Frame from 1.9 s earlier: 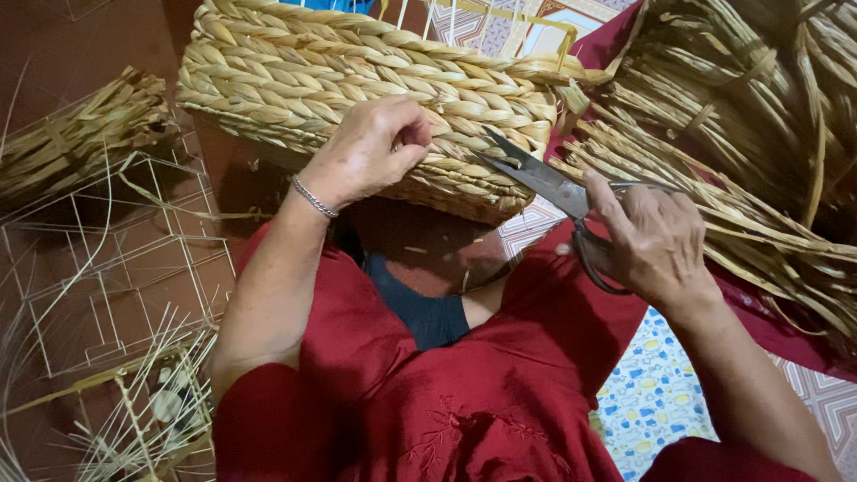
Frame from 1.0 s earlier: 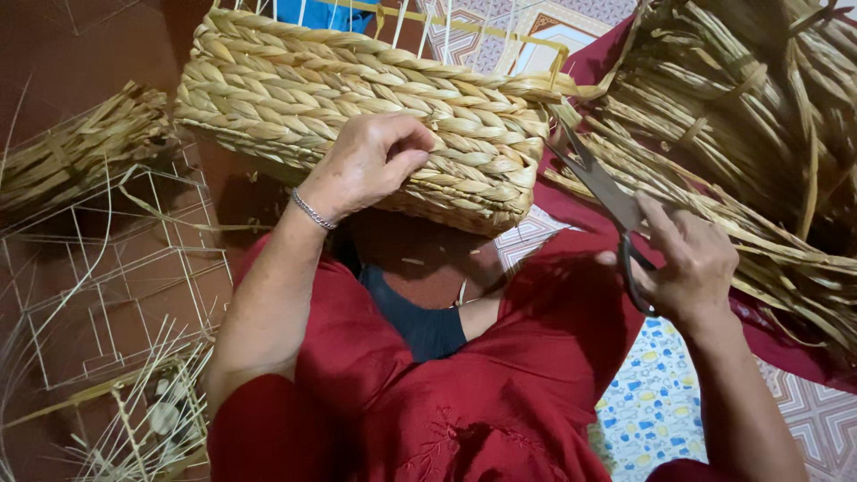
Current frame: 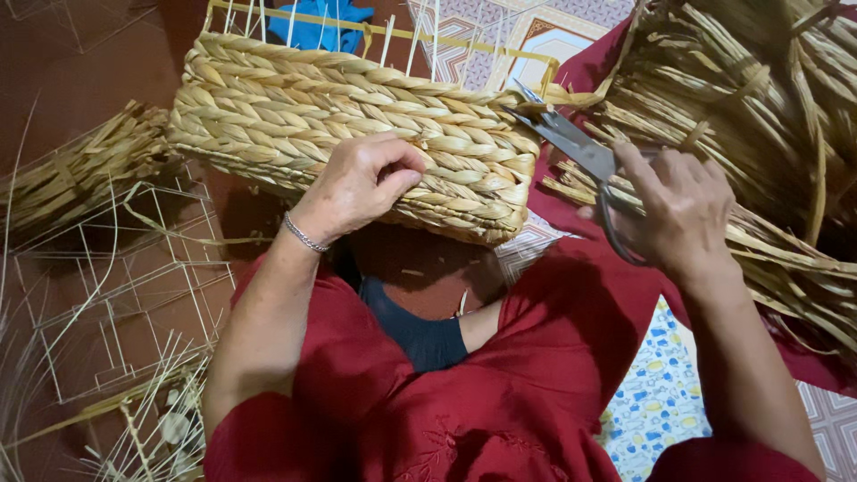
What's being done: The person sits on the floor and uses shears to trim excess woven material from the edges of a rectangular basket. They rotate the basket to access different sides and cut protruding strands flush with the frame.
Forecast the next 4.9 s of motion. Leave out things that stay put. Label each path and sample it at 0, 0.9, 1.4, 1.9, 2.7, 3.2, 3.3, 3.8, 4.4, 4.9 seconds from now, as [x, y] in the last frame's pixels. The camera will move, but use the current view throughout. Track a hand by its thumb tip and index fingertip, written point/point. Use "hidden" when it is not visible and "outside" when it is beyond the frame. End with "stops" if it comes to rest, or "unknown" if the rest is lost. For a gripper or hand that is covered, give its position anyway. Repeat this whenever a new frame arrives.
rectangular woven basket: [356, 129] [358, 131] [360, 135] [367, 138] [399, 95] [373, 136] [376, 142] [410, 166] [424, 176] [428, 177]
large black metal shears: [593, 161] [661, 145] [648, 186] [551, 167] [600, 79] [628, 91] [632, 90] [639, 114] [579, 196] [538, 214]
left hand: [414, 174]/[418, 165] [413, 179]/[417, 170] [359, 174]/[356, 163] [163, 95]/[154, 92] [219, 111]/[218, 138] [163, 94]/[193, 108] [175, 99]/[196, 106] [216, 96]/[223, 115] [392, 149]/[389, 147] [416, 151]/[410, 151]
right hand: [595, 196]/[617, 142] [634, 191]/[650, 161] [594, 238]/[634, 203] [515, 209]/[551, 175] [573, 104]/[592, 84] [601, 101]/[603, 84] [602, 117]/[603, 98] [604, 142]/[612, 133] [575, 230]/[596, 176] [551, 256]/[557, 204]

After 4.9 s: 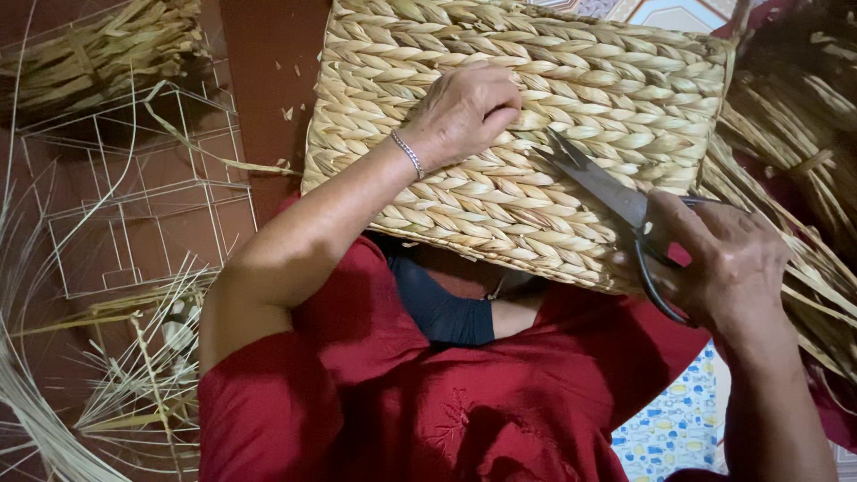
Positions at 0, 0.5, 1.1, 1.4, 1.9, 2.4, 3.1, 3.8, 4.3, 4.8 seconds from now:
rectangular woven basket: [517, 142] [517, 144] [524, 150] [530, 134] [525, 139] [528, 141] [526, 139] [526, 157] [520, 174] [520, 174]
large black metal shears: [629, 208] [626, 205] [599, 208] [586, 194] [610, 212] [612, 210] [602, 207] [757, 250] [665, 287] [599, 316]
left hand: [515, 111]/[508, 110] [456, 61]/[459, 55] [367, 67]/[354, 65] [374, 80]/[368, 78] [372, 84]/[355, 77] [372, 87]/[360, 79] [373, 86]/[358, 76] [348, 105]/[344, 118] [365, 140]/[362, 138] [451, 231]/[457, 237]
right hand: [629, 254]/[655, 201] [621, 252]/[636, 197] [645, 264]/[615, 205] [664, 229]/[609, 192] [636, 265]/[622, 199] [694, 267]/[642, 207] [655, 244]/[616, 184] [719, 293]/[757, 273] [648, 329]/[692, 289] [608, 352]/[595, 304]

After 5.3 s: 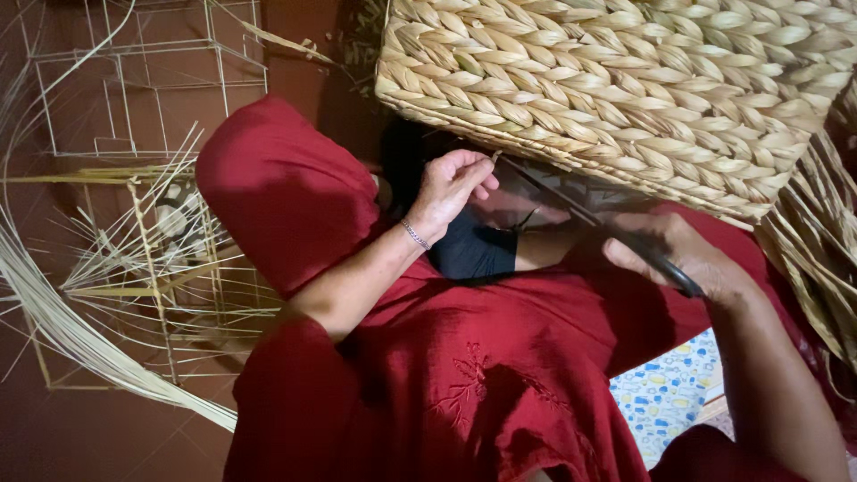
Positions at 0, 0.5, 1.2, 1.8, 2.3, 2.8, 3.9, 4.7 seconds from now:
large black metal shears: [605, 230] [610, 227] [608, 240] [695, 264] [646, 236] [658, 210] [657, 213] [611, 209]
left hand: [488, 165]/[493, 167] [492, 169]/[494, 170] [488, 190]/[489, 176] [551, 172]/[559, 178] [535, 184]/[537, 194] [535, 188]/[543, 195] [455, 147]/[460, 149] [462, 158]/[463, 160]
right hand: [604, 253]/[604, 238] [607, 245]/[604, 232] [609, 274]/[610, 242] [696, 301]/[692, 252] [640, 262]/[649, 248] [655, 215]/[637, 221] [647, 244]/[634, 208] [593, 238]/[596, 207]

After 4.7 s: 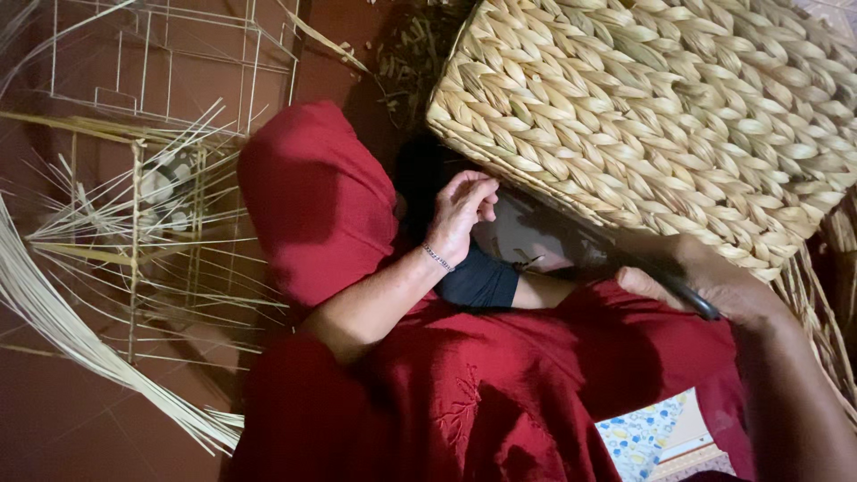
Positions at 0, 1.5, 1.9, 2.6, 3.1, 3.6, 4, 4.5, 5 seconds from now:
rectangular woven basket: [649, 114] [649, 114] [700, 106] [756, 107] [680, 93] [580, 71] [572, 69] [567, 63] [600, 62]
large black metal shears: [629, 257] [752, 304] [849, 308] outside outside [798, 298] [806, 233] [829, 233] [836, 264]
left hand: [490, 183]/[490, 184] [415, 119]/[412, 109] [446, 61]/[444, 54] outside outside outside outside outside outside
right hand: [611, 282]/[612, 252] [713, 326]/[745, 289] [821, 301]/[841, 291] outside outside [769, 312]/[816, 281] [753, 264]/[843, 237] [800, 266]/outside [806, 278]/[838, 253]

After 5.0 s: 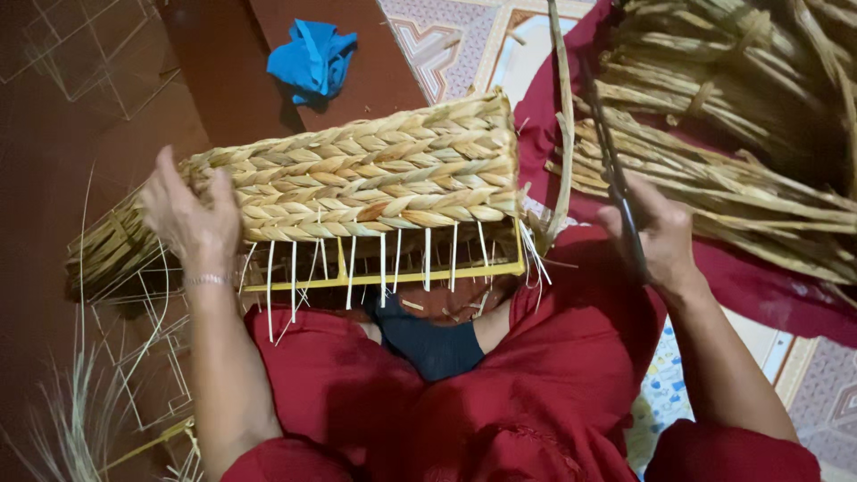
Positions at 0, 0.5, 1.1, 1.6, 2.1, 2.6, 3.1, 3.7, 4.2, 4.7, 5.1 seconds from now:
rectangular woven basket: [359, 191] [388, 181] [365, 157] [364, 140] [376, 143] [413, 158] [364, 135] [315, 155] [318, 160] [309, 171] [314, 169]
large black metal shears: [616, 181] [611, 193] [573, 154] [564, 101] [672, 139] [696, 177] [552, 205] [523, 197] [492, 197] stops
left hand: [231, 174]/[180, 154] [450, 298]/[447, 201] [272, 153]/[289, 115] [169, 122]/[164, 93] [241, 123]/[222, 81] [248, 135]/[245, 73] [236, 87]/[231, 41] [98, 173]/[56, 125] [389, 114]/[391, 107] [408, 131]/[390, 122] [397, 116]/[380, 119]
right hand: [603, 210]/[613, 170] [605, 219]/[590, 209] [552, 181]/[554, 168] [525, 149]/[541, 118] [561, 181]/[623, 138] [580, 223]/[651, 180] [482, 226]/[530, 193] [449, 237]/[494, 196] [475, 239]/[500, 191] [478, 237]/[511, 193] [471, 229]/[502, 186]

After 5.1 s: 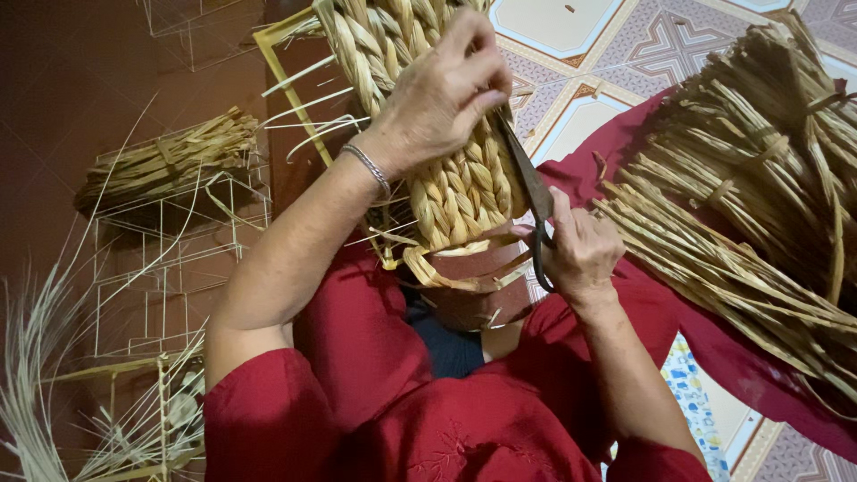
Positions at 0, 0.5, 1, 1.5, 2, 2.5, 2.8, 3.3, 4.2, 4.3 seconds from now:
rectangular woven basket: [408, 120] [405, 111] [408, 108] [401, 110] [407, 113] [403, 116] [402, 117] [404, 116] [396, 112] [392, 111]
large black metal shears: [537, 198] [544, 217] [533, 212] [525, 222] [541, 227] [532, 220] [539, 223] [529, 213] stops
left hand: [502, 94]/[491, 90] [435, 51]/[437, 43] [437, 64]/[435, 51] [429, 59]/[433, 47] [434, 62]/[436, 51] [432, 60]/[433, 52] [428, 61]/[431, 55] [430, 61]/[433, 53] [464, 73]/[461, 68] [503, 103]/[482, 79]
right hand: [513, 222]/[555, 188] [529, 244]/[550, 200] [519, 243]/[540, 198] [508, 255]/[526, 213] [525, 260]/[543, 215] [509, 250]/[536, 204] [521, 253]/[543, 208] [509, 250]/[540, 200] [498, 246]/[536, 191] [496, 247]/[538, 192]

